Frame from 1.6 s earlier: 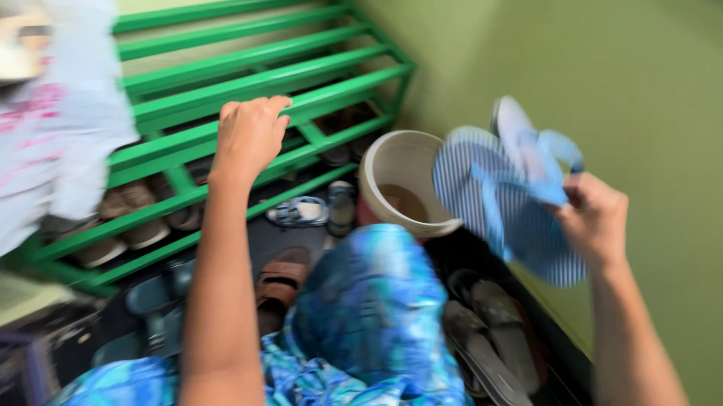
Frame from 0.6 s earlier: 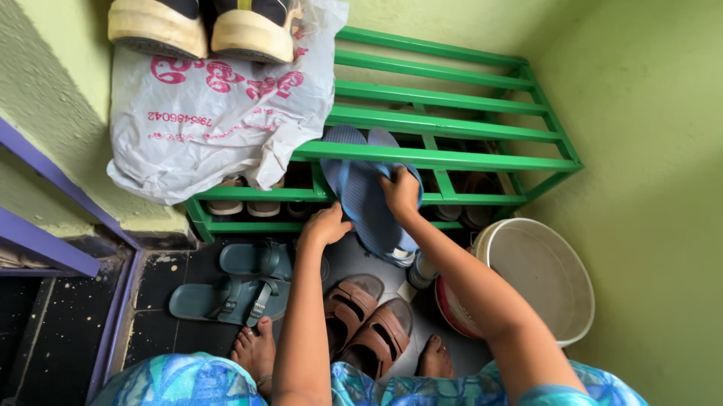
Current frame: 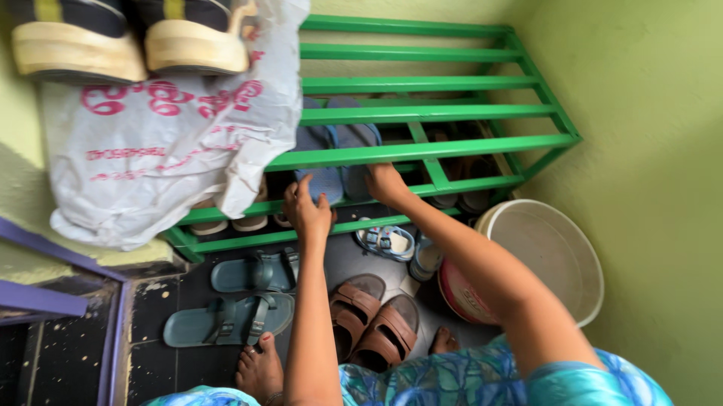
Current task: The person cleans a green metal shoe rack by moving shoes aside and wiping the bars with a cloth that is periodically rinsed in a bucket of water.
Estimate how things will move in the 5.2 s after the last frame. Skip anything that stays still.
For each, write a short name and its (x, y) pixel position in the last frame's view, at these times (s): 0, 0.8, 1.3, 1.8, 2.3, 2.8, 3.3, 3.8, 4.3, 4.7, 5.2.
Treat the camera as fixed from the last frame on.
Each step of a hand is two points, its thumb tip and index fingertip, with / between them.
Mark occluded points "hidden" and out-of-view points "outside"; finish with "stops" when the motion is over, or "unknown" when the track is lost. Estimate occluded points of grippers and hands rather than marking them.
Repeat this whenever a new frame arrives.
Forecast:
pair of blue flip-flops: (337, 156) (345, 159) (239, 193) (218, 227) stops
pair of grey patterned slides: outside outside outside outside outside outside outside (689, 244) (394, 272) (335, 202) (329, 189)
left hand: (323, 197)/(310, 177) (330, 145)/(328, 145) (210, 149)/(210, 147) (425, 241)/(431, 240) outside (645, 351)/(639, 349) (627, 307)/(624, 304) (384, 209)/(400, 199) (198, 227)/(198, 211) (252, 224)/(253, 210) (265, 218)/(266, 203)
right hand: (367, 178)/(365, 158) (485, 279)/(467, 256) (474, 263)/(455, 244) (600, 254)/(593, 231) outside outside outside outside (397, 269)/(402, 262) (337, 182)/(348, 181) (350, 172)/(342, 148)

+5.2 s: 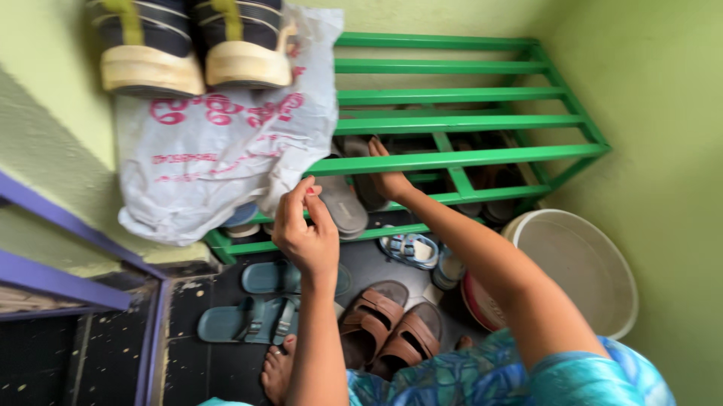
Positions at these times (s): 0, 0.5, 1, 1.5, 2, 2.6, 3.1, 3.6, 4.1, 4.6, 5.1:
pair of grey patterned slides: (354, 186) (348, 179) (344, 171) (341, 162) stops
pair of grey slip-on shoes: outside outside outside outside outside outside outside outside (505, 258) (415, 254) (403, 187)
left hand: (305, 192)/(307, 178) (354, 229)/(346, 235) (381, 208)/(377, 211) (454, 216)/(451, 214) outside (668, 382)/(669, 381) (641, 335)/(648, 324) (411, 166)/(406, 153) (350, 219)/(340, 193) (389, 218)/(378, 197) (396, 224)/(384, 213)
right hand: (374, 171)/(368, 147) (431, 206)/(423, 195) (453, 207)/(447, 195) (591, 229)/(586, 215) outside/(656, 399) outside outside outside (533, 258)/(527, 253) (435, 263)/(433, 256) (410, 191)/(412, 187)

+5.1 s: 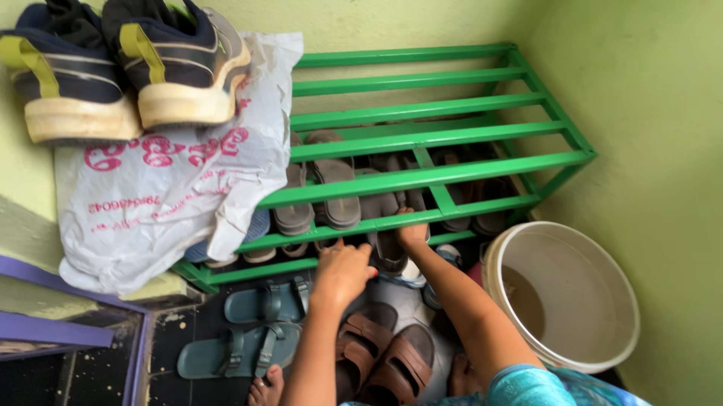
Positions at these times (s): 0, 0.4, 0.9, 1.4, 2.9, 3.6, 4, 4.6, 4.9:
pair of brown leather sandals: (384, 355) (384, 355) (384, 355) (390, 384) (327, 344) (267, 344) (252, 353) (240, 352) (240, 352)
left hand: (376, 271)/(363, 258) (385, 274)/(373, 260) (377, 312)/(378, 307) (399, 369)/(387, 352) (323, 337)/(335, 324) (250, 354)/(264, 330) (278, 340)/(285, 333) (500, 258)/(504, 255) (555, 256)/(565, 250)
right hand: (399, 215)/(401, 210) (390, 221)/(398, 202) (495, 249)/(483, 232) (516, 239)/(512, 235) (500, 235)/(493, 231) (502, 232)/(498, 229) (544, 203)/(546, 194) (535, 276)/(534, 274) (515, 268)/(518, 257)

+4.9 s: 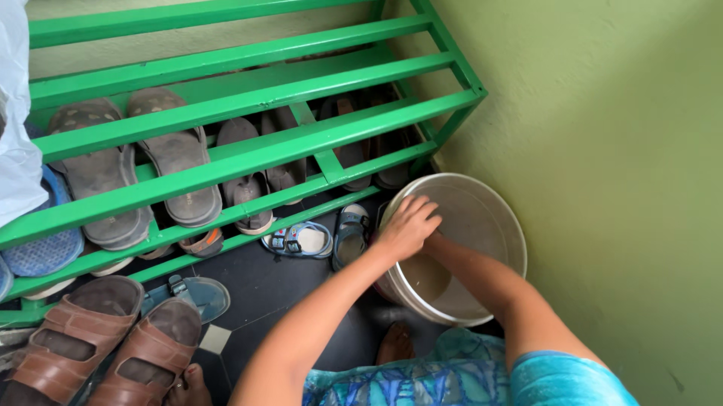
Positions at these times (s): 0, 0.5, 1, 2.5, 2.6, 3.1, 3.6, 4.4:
child's blue sandal with white insole: (298, 239) (294, 244) (298, 249) (298, 256) stops
beige cleaning cloth: (410, 251) (418, 248) (427, 245) hidden (409, 263) hidden hidden (463, 194)
left hand: (428, 222)/(437, 216) (306, 253)/(293, 238) (319, 274)/(322, 256) (406, 233)/(406, 229) (404, 236)/(405, 230) (404, 236)/(404, 232) (402, 235)/(403, 232) (449, 214)/(448, 193)
right hand: (409, 228)/(413, 217) (380, 270)/(384, 260) (425, 248)/(438, 229) (388, 276)/(376, 261) (408, 257)/(412, 253) (382, 279)/(380, 281) (376, 293)/(373, 291) (481, 173)/(474, 179)

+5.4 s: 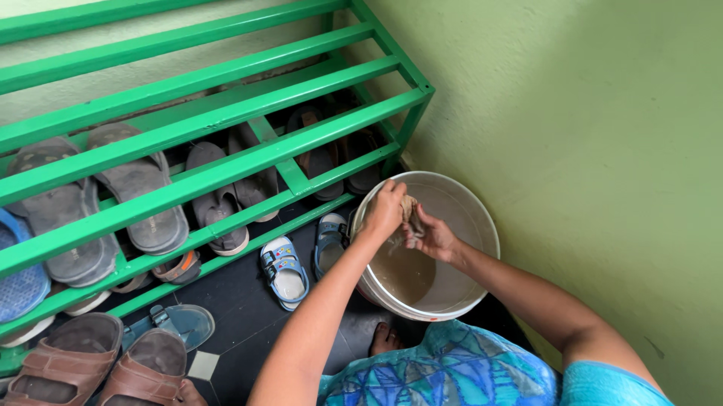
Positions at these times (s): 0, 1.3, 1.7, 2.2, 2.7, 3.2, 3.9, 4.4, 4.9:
beige cleaning cloth: (411, 220) (396, 218) (404, 211) (381, 203) (181, 226) (208, 218) (194, 234) (202, 192) outside
left hand: (395, 202)/(403, 191) (377, 232)/(376, 234) (378, 232)/(378, 234) (352, 243)/(357, 225) (157, 265)/(142, 254) (114, 289)/(112, 288) (120, 276)/(122, 273) (118, 227)/(102, 209) (45, 241)/(39, 226)
right hand: (424, 203)/(404, 217) (402, 209)/(408, 215) (407, 207)/(416, 216) (386, 221)/(383, 188) (221, 219)/(203, 205) (210, 186)/(225, 188) (225, 157)/(243, 154) (214, 173)/(212, 136) (9, 234)/(9, 215)

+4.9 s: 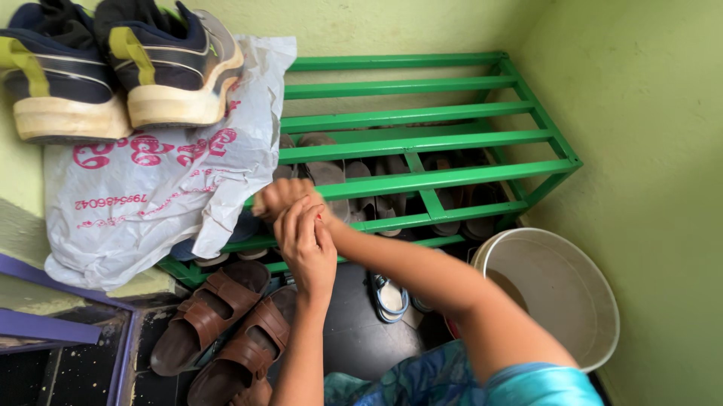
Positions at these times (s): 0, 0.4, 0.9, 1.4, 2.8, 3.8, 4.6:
beige cleaning cloth: (265, 203) (319, 198) (541, 183) (425, 195) (548, 147) (567, 159) (422, 151)
left hand: (318, 220)/(320, 209) (339, 224)/(330, 206) (356, 224)/(354, 189) (350, 214)/(344, 191) (402, 187)/(402, 193) stops
right hand: (270, 209)/(274, 196) (345, 207)/(337, 187) (560, 181)/(555, 169) (446, 195)/(444, 175) (577, 135)/(574, 130) (564, 162)/(568, 155) (431, 146)/(431, 130)

